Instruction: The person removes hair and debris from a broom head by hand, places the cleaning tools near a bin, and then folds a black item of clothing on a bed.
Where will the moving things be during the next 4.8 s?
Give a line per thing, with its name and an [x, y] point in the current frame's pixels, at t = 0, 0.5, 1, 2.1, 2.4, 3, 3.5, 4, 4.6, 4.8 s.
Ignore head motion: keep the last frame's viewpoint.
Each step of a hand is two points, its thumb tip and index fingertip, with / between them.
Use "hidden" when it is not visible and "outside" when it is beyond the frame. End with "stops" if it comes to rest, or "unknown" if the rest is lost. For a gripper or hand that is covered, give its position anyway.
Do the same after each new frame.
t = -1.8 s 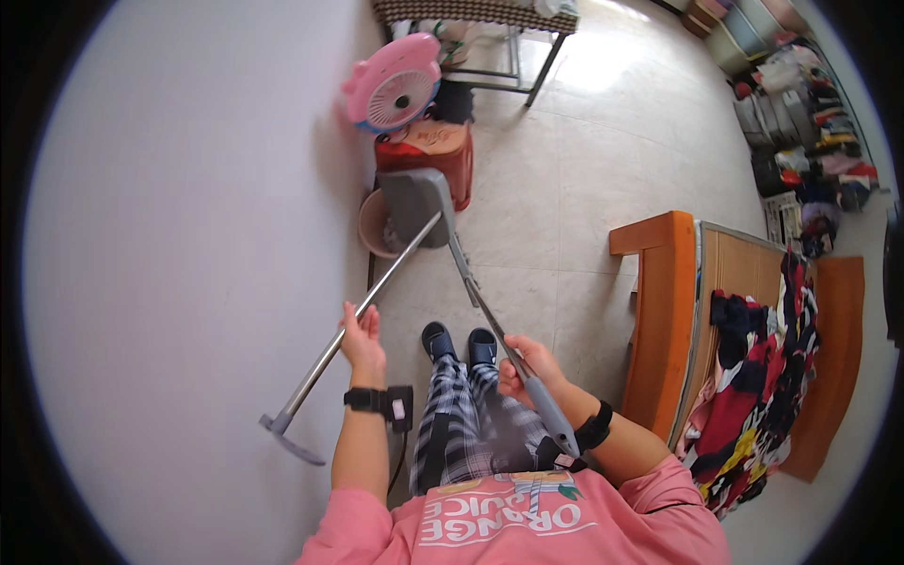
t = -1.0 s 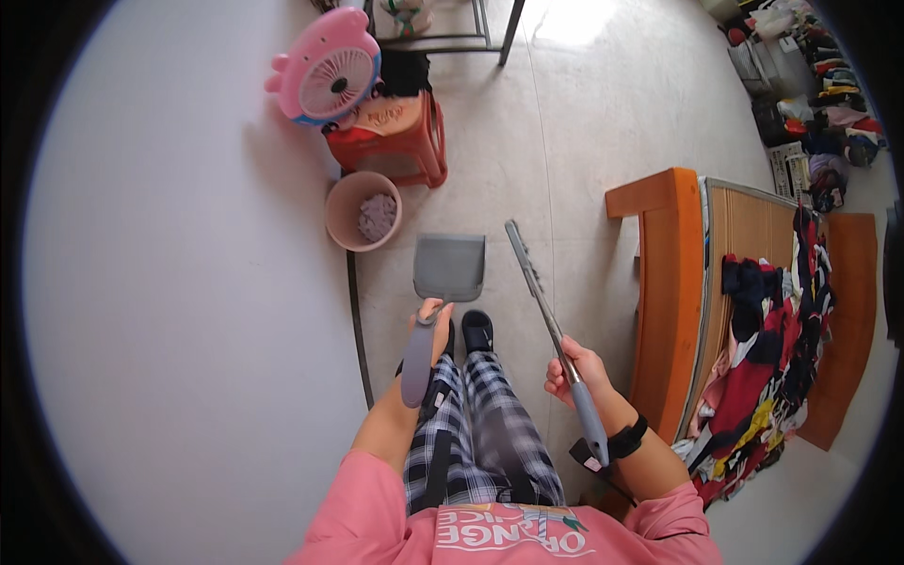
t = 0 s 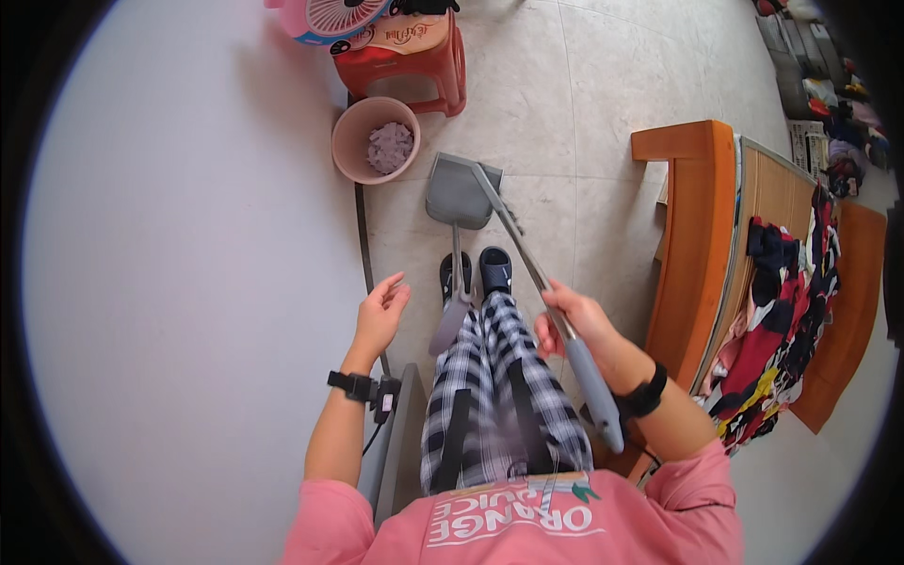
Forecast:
gray long-handled dustpan: [460, 194] [460, 204] [486, 205] [628, 457] [602, 520] outside outside outside outside outside
gray broom with metal handle: [535, 273] [465, 300] [494, 311] [656, 533] [624, 564] outside outside outside outside outside
left hand: [421, 301]/[403, 270] [475, 305]/[465, 261] [466, 301]/[475, 281] [609, 467]/[616, 465] [600, 519]/[602, 519] outside outside outside outside outside
right hand: [547, 292]/[547, 282] [463, 303]/[475, 275] [463, 321]/[463, 319] [638, 501]/[638, 503] [617, 539]/[611, 541] outside outside outside outside outside

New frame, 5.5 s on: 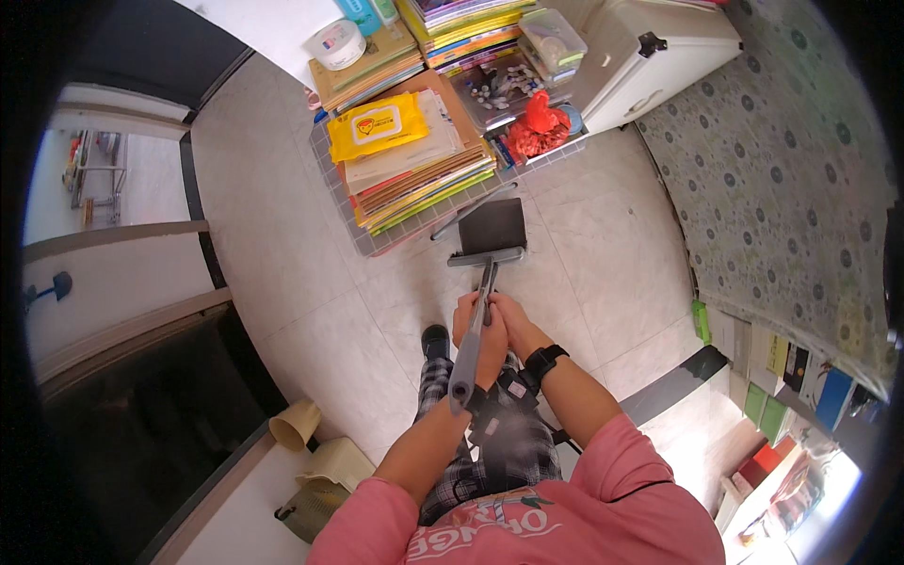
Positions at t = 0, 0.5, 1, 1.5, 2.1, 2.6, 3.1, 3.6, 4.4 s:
gray long-handled dustpan: [492, 229] [463, 203] [462, 202] [446, 219] [385, 324] hidden hidden hidden hidden
gray broom with metal handle: [482, 299] [489, 266] [496, 227] [484, 238] [447, 294] hidden hidden hidden hidden
left hand: [491, 306]/[480, 299] [501, 271]/[488, 261] [513, 238]/[494, 223] [516, 244]/[485, 244] [369, 403]/[365, 390] [352, 537]/[360, 530] outside outside outside
right hand: [486, 296]/[476, 302] [492, 263]/[486, 272] [492, 238]/[485, 243] [515, 242]/[498, 246] [427, 365]/[436, 357] [351, 528]/[356, 520] outside outside outside

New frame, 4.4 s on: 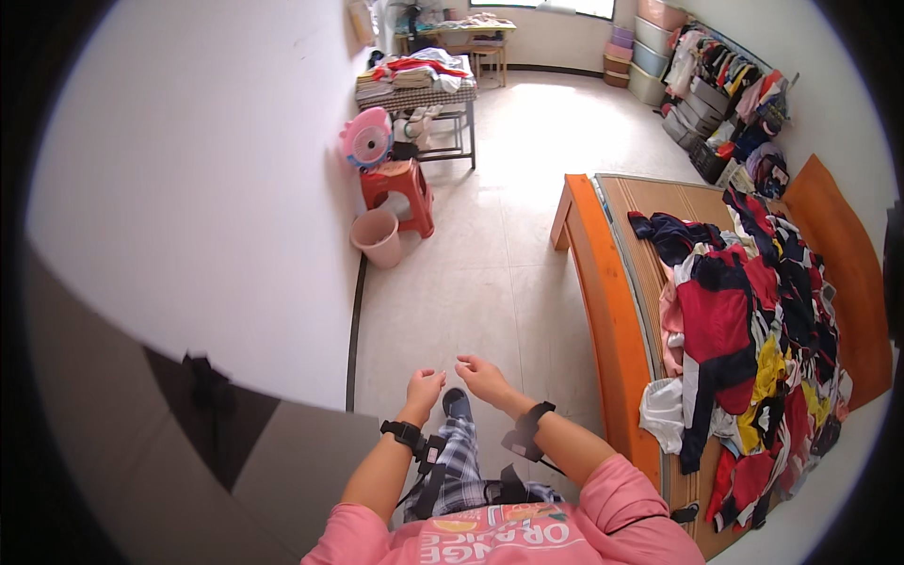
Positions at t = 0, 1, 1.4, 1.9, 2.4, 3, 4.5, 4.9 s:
pink pig-shaped fan: [366, 140] [366, 140] [366, 140] [366, 140] [369, 129] [382, 131] [494, 122] [521, 133]
red plastic stool: [398, 191] [398, 191] [398, 191] [398, 191] [398, 191] [402, 176] [501, 186] [528, 192]
small black cloth: [404, 150] [404, 150] [404, 150] [403, 147] [405, 143] [417, 146] [518, 178] [545, 190]
left hand: [444, 371]/[436, 370] [373, 154]/[354, 151] [391, 159]/[387, 163] [357, 166]/[337, 166] [366, 158]/[356, 159] [382, 162]/[377, 163] [493, 154]/[489, 154] [518, 168]/[514, 168]
right hand: [458, 365]/[461, 356] [402, 149]/[406, 152] [401, 163]/[401, 157] [401, 159]/[398, 155] [406, 152]/[404, 149] [418, 154]/[419, 152] [516, 179]/[511, 186] [543, 192]/[538, 197]

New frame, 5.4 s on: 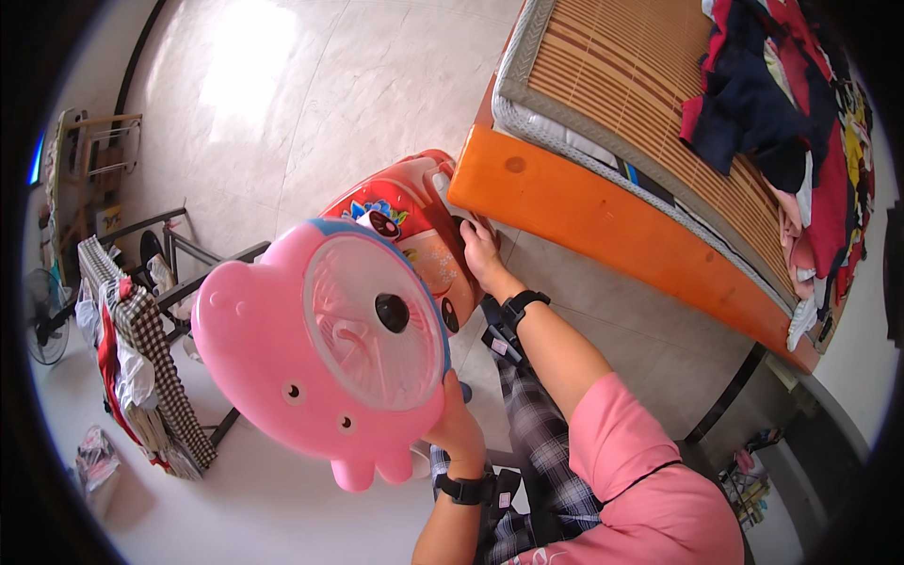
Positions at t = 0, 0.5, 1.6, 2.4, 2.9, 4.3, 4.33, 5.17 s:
pink pig-shaped fan: [332, 346] [333, 335] [353, 335] stops
red plastic stool: [412, 226] [404, 258] stops
small black cloth: [470, 222] [512, 276] [693, 337] [736, 302] [707, 324] [681, 258] stops
left hand: [451, 373]/[444, 378] [455, 360]/[440, 363] [645, 319]/[639, 317] [723, 343]/[717, 333] [682, 299]/[679, 291] [294, 452]/[296, 445] [280, 448]/[282, 441] [133, 302]/[142, 275]
right hand: [467, 220]/[462, 215] [542, 303]/[531, 285] [734, 347]/[740, 328] [763, 306]/[756, 295] [741, 298]/[740, 305] [309, 446]/[309, 440] [293, 440]/[294, 435] [226, 211]/[254, 179]

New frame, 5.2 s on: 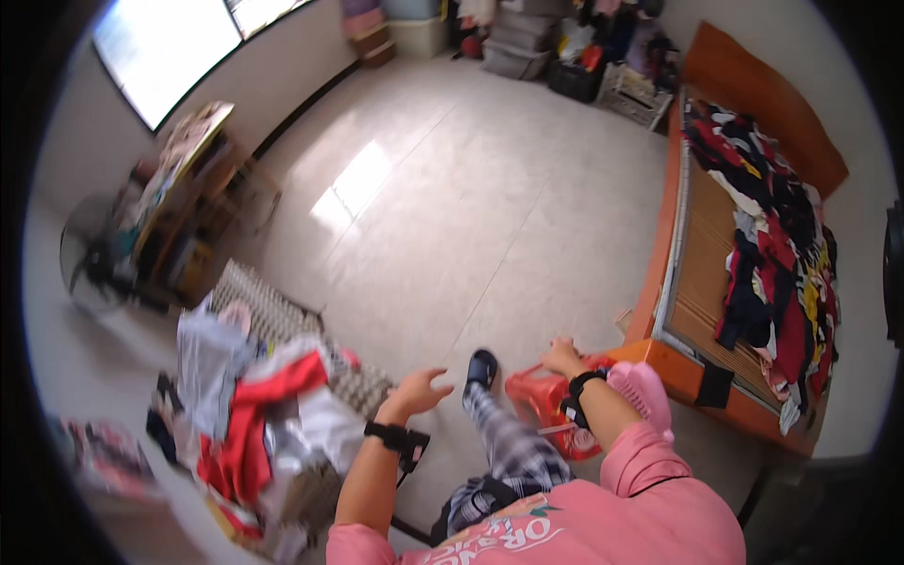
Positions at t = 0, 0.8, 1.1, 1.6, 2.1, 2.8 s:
left hand: [451, 390]/[440, 374] [585, 173]/[586, 171] [636, 179]/[637, 182] [688, 160]/[685, 161] [714, 214]/[715, 218] [733, 283]/[745, 290]
right hand: [540, 356]/[553, 344] [645, 278]/[646, 288] [644, 290]/[644, 300] [711, 234]/[709, 240] [722, 244]/[720, 256] [716, 302]/[708, 319]

